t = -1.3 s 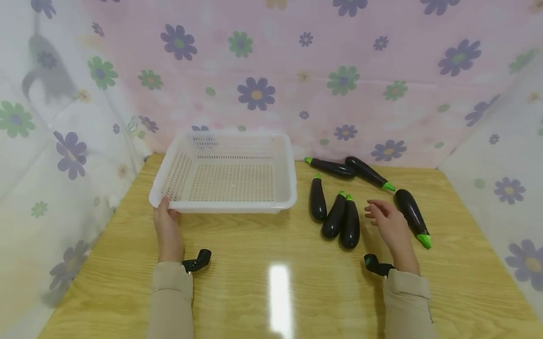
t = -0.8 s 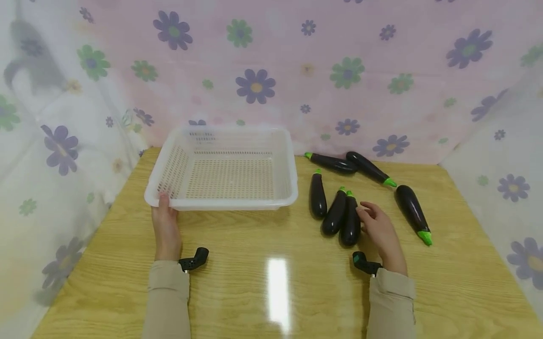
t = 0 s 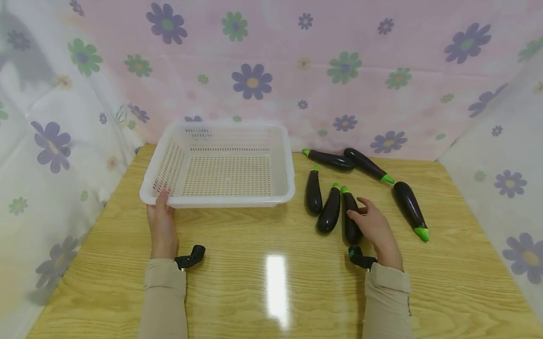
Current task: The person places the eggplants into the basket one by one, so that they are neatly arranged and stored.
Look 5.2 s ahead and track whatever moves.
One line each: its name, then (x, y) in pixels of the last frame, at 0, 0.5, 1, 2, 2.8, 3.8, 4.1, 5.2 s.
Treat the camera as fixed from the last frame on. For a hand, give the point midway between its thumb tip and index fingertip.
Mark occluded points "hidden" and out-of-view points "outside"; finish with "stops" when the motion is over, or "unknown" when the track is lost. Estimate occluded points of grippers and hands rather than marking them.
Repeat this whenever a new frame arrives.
dark purple eggplant with green stem: (351, 217) (358, 206) (346, 196) (323, 179) (309, 167) (268, 160) (260, 165) (256, 172)
right hand: (360, 203) (372, 193) (365, 183) (328, 173) (315, 163) (265, 162) (257, 168) (252, 179)

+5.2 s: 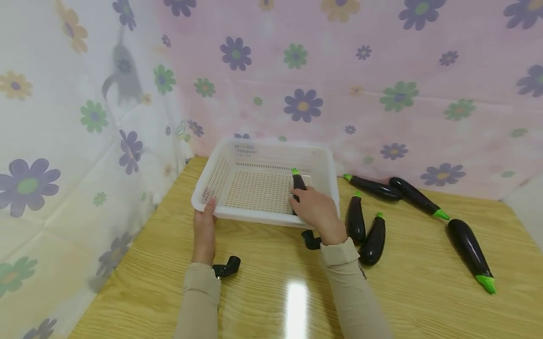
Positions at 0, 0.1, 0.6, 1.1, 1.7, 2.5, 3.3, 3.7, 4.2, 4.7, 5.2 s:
dark purple eggplant with green stem: (299, 190) (300, 191) (299, 195) (298, 200) (304, 202) stops
dark purple eggplant with green stem: (374, 240) (374, 240) (374, 240) (374, 240) (374, 240) (374, 240) (374, 240) (374, 240) (385, 241) (392, 233) (401, 227)
right hand: (295, 196) (296, 197) (301, 209) (300, 187) (313, 180) (362, 178) (390, 193) (392, 202) (384, 216) (390, 206) (394, 198)

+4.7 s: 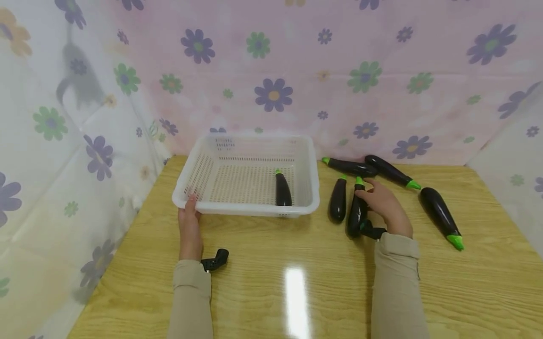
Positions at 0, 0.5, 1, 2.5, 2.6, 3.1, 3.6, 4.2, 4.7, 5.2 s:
dark purple eggplant with green stem: (356, 209) (361, 203) (363, 194) (337, 172) (335, 171) (308, 177) (298, 182) (298, 185) (297, 185) (293, 188)
right hand: (366, 185) (368, 177) (369, 166) (356, 147) (353, 146) (316, 157) (298, 166) (300, 169) stops

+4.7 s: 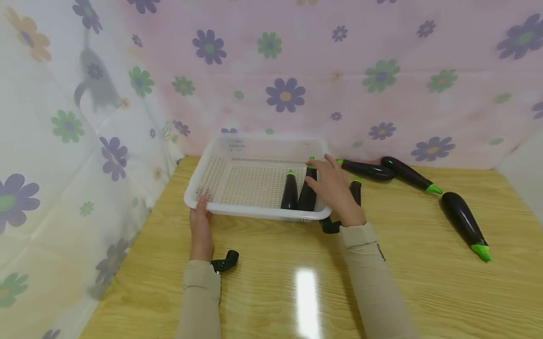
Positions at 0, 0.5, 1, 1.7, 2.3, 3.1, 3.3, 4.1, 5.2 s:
dark purple eggplant with green stem: (309, 187) (306, 189) (305, 190) (304, 198) stops
dark purple eggplant with green stem: (356, 193) (356, 193) (356, 193) (356, 193) (356, 193) (356, 193) (356, 193) (350, 208) (354, 184)
right hand: (311, 171) (311, 173) (310, 172) (315, 167) (340, 162) (358, 166) (361, 169) (359, 185) (360, 167)

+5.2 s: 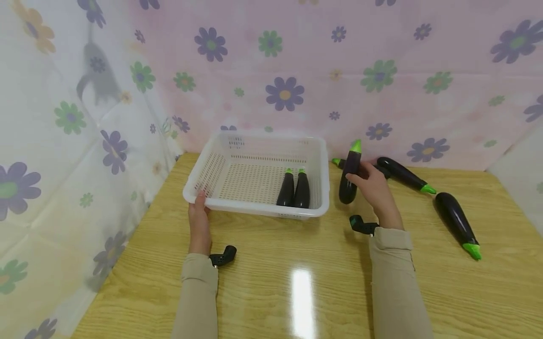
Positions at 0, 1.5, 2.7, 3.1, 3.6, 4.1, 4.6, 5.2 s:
dark purple eggplant with green stem: (350, 174) (351, 163) (305, 169) (295, 164) (289, 160) (282, 168) (271, 179) (267, 186)
right hand: (356, 166) (366, 141) (321, 148) (312, 147) (296, 147) (279, 158) (271, 165) (268, 173)

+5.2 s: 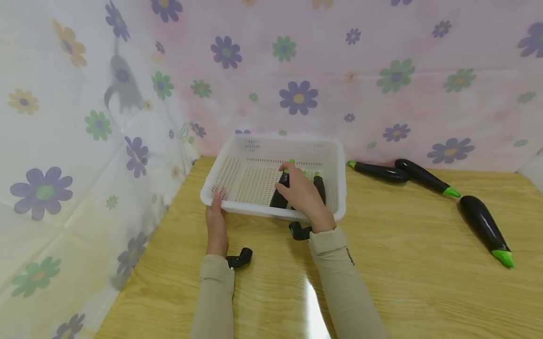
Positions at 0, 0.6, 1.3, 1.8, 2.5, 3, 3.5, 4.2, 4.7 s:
dark purple eggplant with green stem: (282, 188) (287, 186) (282, 189) (290, 169) (285, 181) (285, 185) (285, 188) stops
right hand: (282, 176) (292, 169) (294, 166) (300, 142) (288, 153) (288, 162) (286, 167) (290, 173) (290, 173)

